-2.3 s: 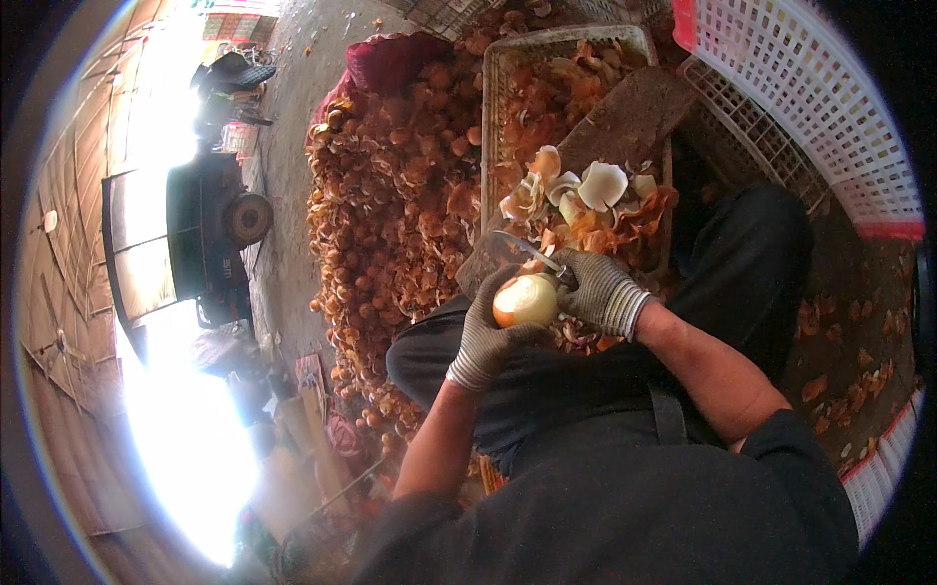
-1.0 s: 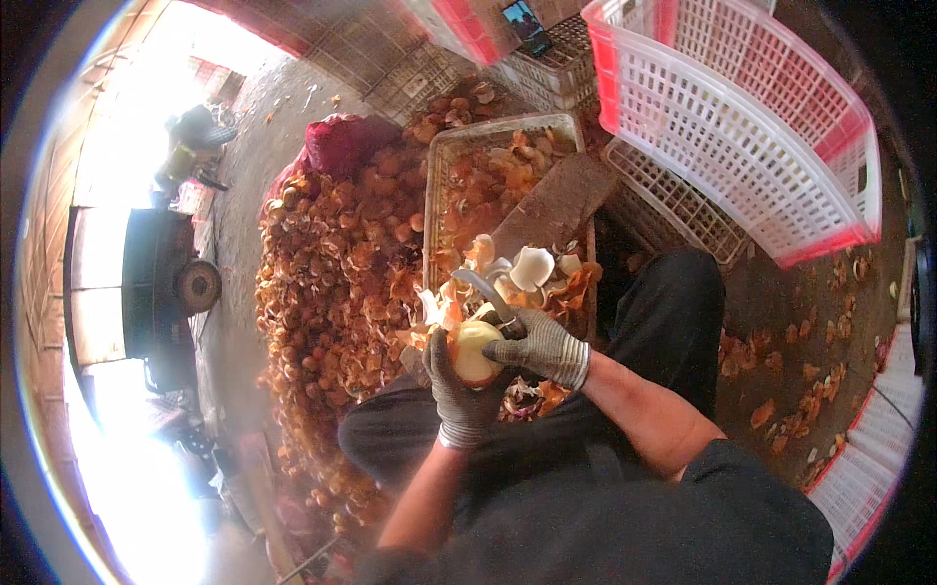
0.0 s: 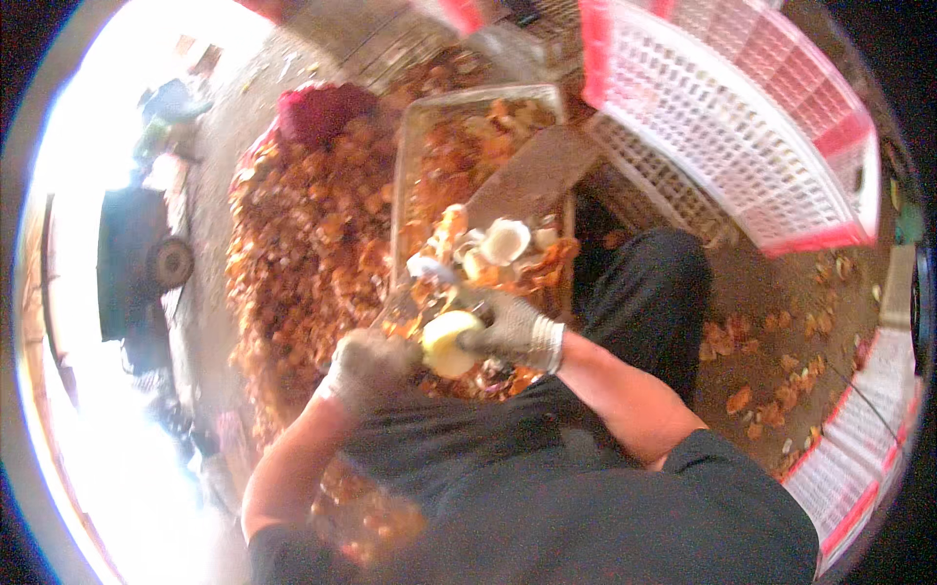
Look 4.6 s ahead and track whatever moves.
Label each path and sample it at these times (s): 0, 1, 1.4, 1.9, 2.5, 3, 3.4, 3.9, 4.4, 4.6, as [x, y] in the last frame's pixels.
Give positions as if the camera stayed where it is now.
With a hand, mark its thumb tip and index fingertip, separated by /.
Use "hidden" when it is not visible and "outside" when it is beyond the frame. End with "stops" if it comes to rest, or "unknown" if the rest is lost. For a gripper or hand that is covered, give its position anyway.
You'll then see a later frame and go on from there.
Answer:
large peeled onion: [452, 342] [461, 280] [468, 278] [469, 279] [444, 278] [481, 251] [480, 249] [488, 244] [488, 241] [480, 253]
curved knife: [438, 275] hidden hidden hidden hidden hidden hidden [539, 204] [539, 199] [528, 202]
left hand: [409, 360]/[402, 361] [403, 227]/[364, 193] [431, 240]/[452, 240] [406, 232]/[448, 236] [355, 237]/[382, 282] [505, 374]/[482, 388] [475, 293]/[450, 263] [496, 287]/[488, 277] [433, 281]/[421, 258] [448, 282]/[432, 256]
right hand: [459, 341]/[443, 316] [481, 257]/[467, 242] [479, 269]/[460, 248] [457, 254]/[458, 230] [469, 254]/[432, 249] [457, 261]/[442, 232] [476, 248]/[471, 219] [506, 233]/[495, 226] [512, 220]/[494, 223] [503, 235]/[491, 234]

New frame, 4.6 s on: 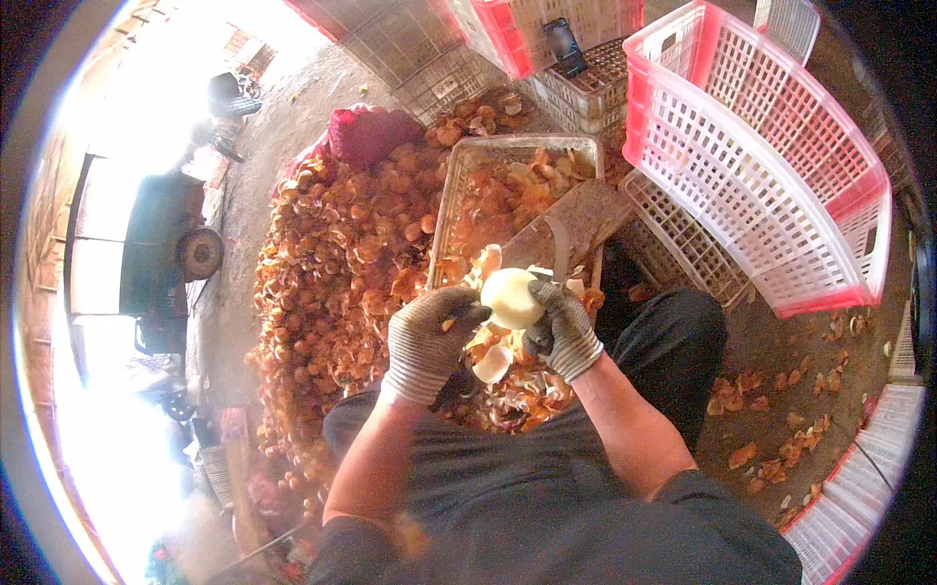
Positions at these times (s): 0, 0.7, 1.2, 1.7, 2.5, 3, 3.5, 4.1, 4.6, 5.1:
large peeled onion: [512, 297] [503, 341] [454, 335] [548, 255] hidden hidden hidden hidden hidden hidden
curved knife: [561, 254] [518, 280] [543, 272] [536, 287] [527, 307] [522, 308] [525, 291] [524, 280] [515, 287] [504, 284]
left hand: [481, 321]/[470, 295] [506, 363]/[503, 305] [449, 344]/[476, 317] [497, 248]/[559, 227] [278, 368]/[282, 363] [368, 398]/[372, 393] [425, 332]/[424, 295] [466, 307]/[466, 302] [463, 294]/[466, 274] [476, 321]/[479, 307]
right hand: [535, 283]/[524, 280] [502, 322]/[498, 317] [521, 306]/[520, 310] [505, 320]/[507, 322] [520, 341]/[520, 338] [511, 337]/[509, 333] [516, 324]/[517, 322] [512, 325]/[516, 322] [505, 323]/[506, 322] [496, 317]/[494, 317]

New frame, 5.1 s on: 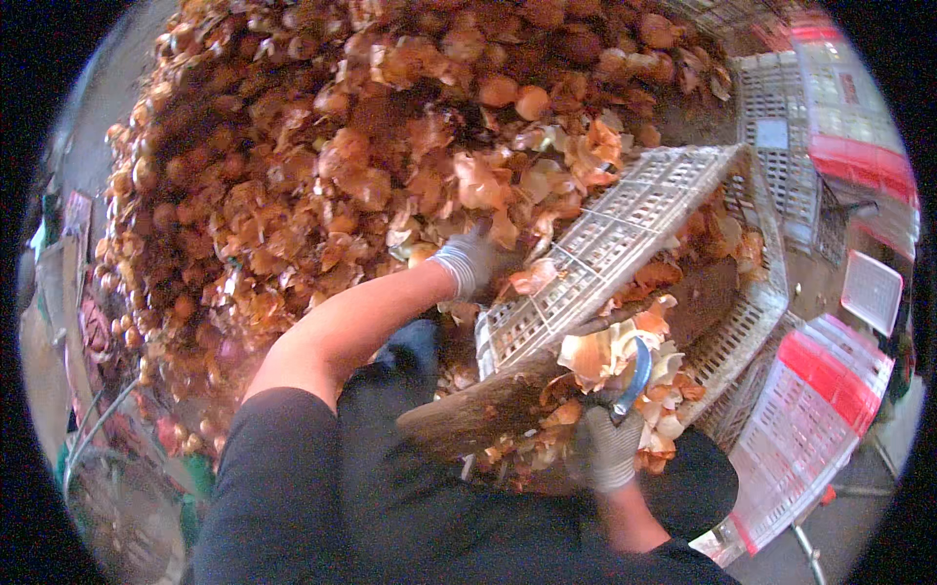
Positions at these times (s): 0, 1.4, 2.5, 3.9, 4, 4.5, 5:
curved knife: [635, 383] [627, 430] [690, 501] [675, 464] [669, 452] [661, 400] [663, 398]
wooden plank: [577, 366] [652, 266] [692, 417] [586, 381] stops
left hand: [495, 288]/[505, 264] [604, 256]/[603, 252] [690, 449]/[681, 426] [565, 202]/[529, 132] [366, 226]/[348, 197] [417, 267]/[416, 224] [421, 189]/[424, 171]
right hand: [592, 408]/[595, 413] [594, 464]/[586, 453] [652, 525]/[651, 522] [627, 488]/[624, 480] [622, 475]/[621, 466] [616, 424]/[611, 416] [615, 427]/[610, 416]

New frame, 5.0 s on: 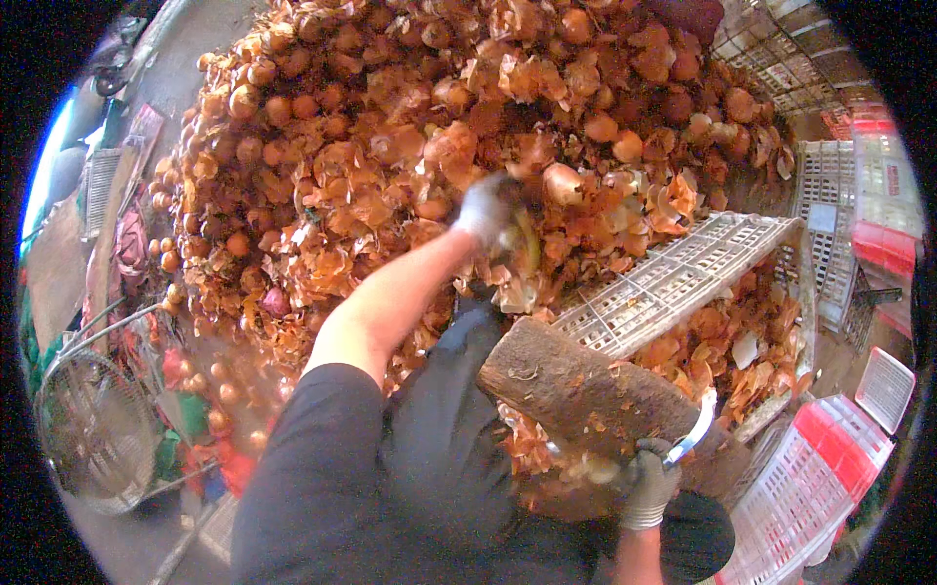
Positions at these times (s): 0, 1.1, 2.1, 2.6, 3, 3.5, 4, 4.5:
curved knife: [694, 434] [685, 437] [660, 433] [654, 431] [626, 427] [634, 455] [651, 470] [654, 459]
handful of onion skins: hidden hidden hidden [576, 219] [784, 276] [784, 392] hidden hidden
left hand: [514, 199]/[520, 184] [539, 309]/[552, 292] [625, 219]/[636, 206] [568, 213]/[573, 211] [803, 262]/[787, 258] [784, 383]/[798, 355] [655, 430]/[699, 339] [317, 348]/[314, 327]
right hand: [647, 455]/[643, 444] [639, 455]/[634, 450] [626, 454]/[620, 447] [622, 456]/[616, 444] [592, 460]/[589, 447] [596, 483]/[591, 472] [608, 488]/[614, 479] [610, 476]/[611, 466]

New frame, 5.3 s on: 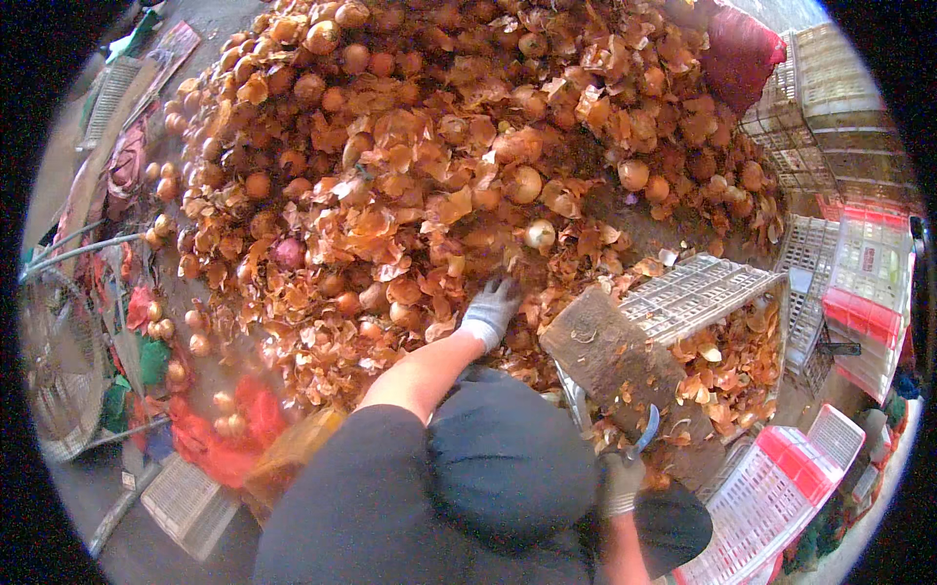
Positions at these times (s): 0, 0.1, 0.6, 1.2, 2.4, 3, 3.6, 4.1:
curved knife: [647, 433] [647, 434] [650, 438] [639, 439] [613, 448] [644, 475] [621, 442] [626, 447]
left hand: [507, 312]/[520, 290] [505, 316]/[516, 305] [583, 232]/[585, 207] [509, 342]/[514, 333] [744, 389]/[772, 369] [687, 387]/[699, 376] [658, 378]/[667, 358] [690, 370]/[714, 347]
right hand: [608, 457]/[610, 460] [609, 457]/[610, 462] [610, 462]/[611, 468] [601, 455]/[602, 465] [594, 465]/[595, 448] [612, 500]/[617, 480] [595, 462]/[598, 446] [603, 467]/[604, 451]

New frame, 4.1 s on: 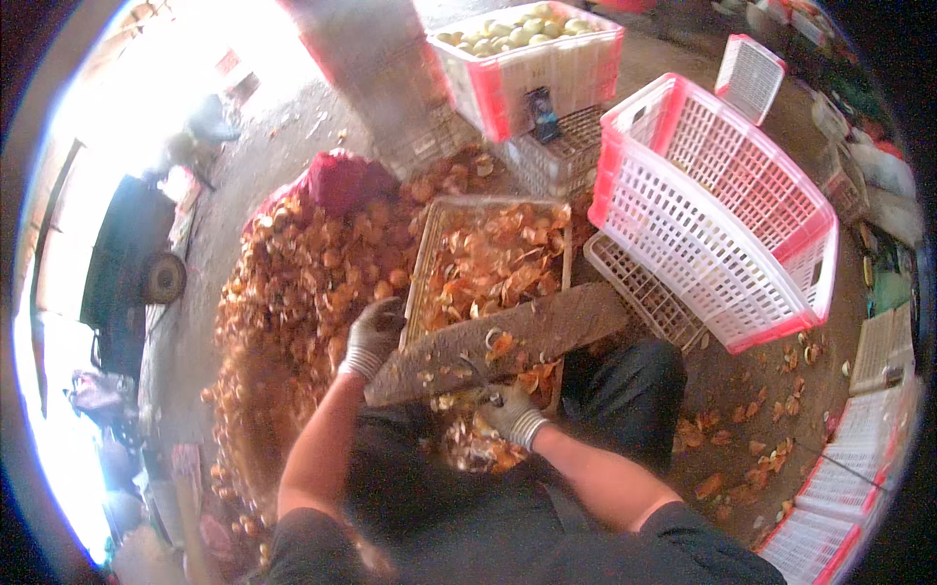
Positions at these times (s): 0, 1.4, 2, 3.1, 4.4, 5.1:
curved knife: [483, 380] [529, 347] [514, 346] [516, 349] [478, 379] [480, 377]
brown unpeeled onion: [359, 358] [359, 358] [359, 358] [359, 358] [345, 342] [430, 365]
left hand: [405, 322]/[400, 301] [371, 391]/[370, 389] [396, 355]/[392, 352] [358, 349]/[361, 350] [355, 353]/[356, 334] [416, 370]/[426, 337]
right hand: [484, 405]/[483, 398] [521, 382]/[518, 381] [503, 384]/[500, 383] [508, 384]/[505, 383] [480, 401]/[479, 400] [483, 403]/[487, 397]

